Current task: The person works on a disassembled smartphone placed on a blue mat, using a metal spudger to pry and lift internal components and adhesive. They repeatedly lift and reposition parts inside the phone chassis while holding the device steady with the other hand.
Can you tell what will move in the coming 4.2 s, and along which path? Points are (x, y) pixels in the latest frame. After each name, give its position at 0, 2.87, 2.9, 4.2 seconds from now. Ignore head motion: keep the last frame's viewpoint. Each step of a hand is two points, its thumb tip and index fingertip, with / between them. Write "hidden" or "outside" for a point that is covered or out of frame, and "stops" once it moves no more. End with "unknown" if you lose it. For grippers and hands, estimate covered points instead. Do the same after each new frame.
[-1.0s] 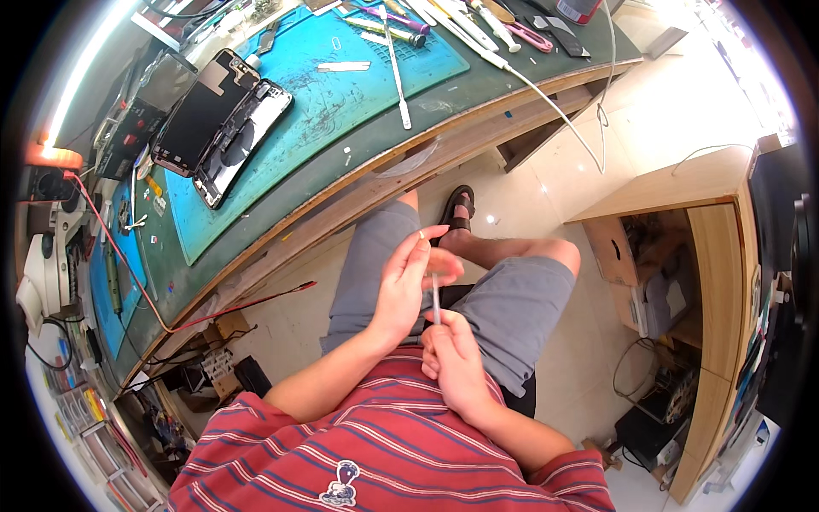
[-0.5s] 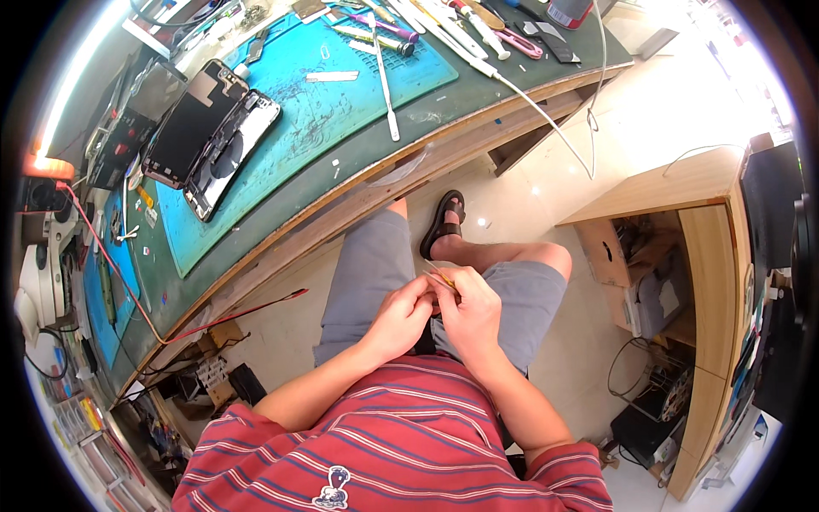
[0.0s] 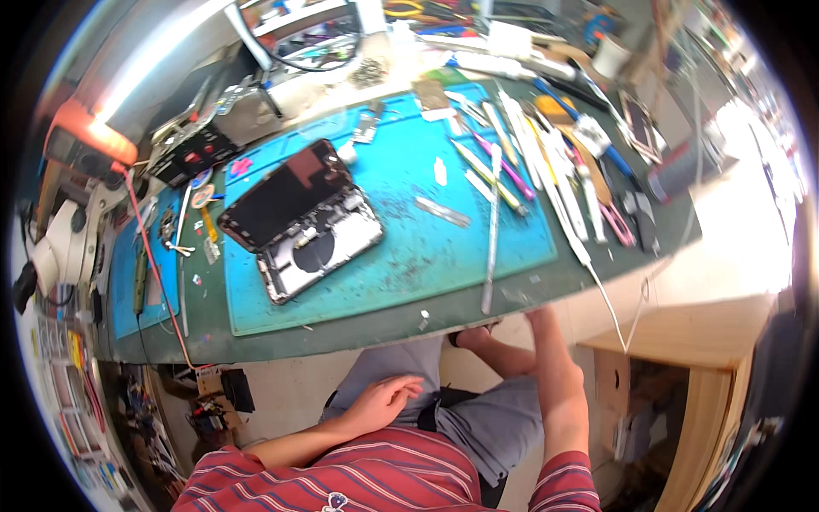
opened smartphone with raised screen: (302, 220) (284, 244) stops
left hand: (399, 398)/(411, 384) (244, 253)/(241, 219) (245, 252)/(241, 217) (226, 253)/(216, 216)
right hand: (517, 278)/(510, 282) (377, 293)/(356, 273) (364, 292)/(344, 273) (344, 350)/(323, 331)

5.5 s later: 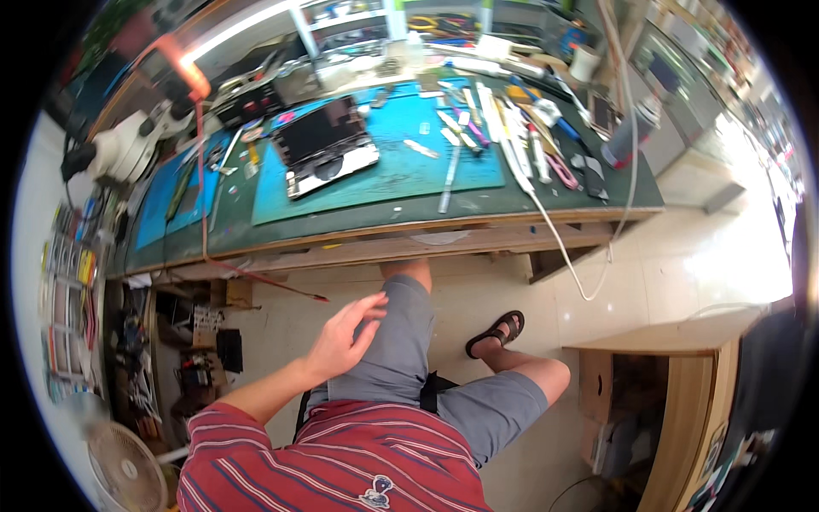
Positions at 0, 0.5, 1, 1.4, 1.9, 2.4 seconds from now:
opened smartphone with raised screen: (325, 146) (325, 146) (325, 146) (325, 146) (325, 146) (339, 181)
left hand: (374, 326)/(380, 293) (367, 344)/(366, 314) (312, 313)/(309, 300) (307, 218)/(295, 186) (312, 230)/(293, 191) (314, 246)/(293, 214)

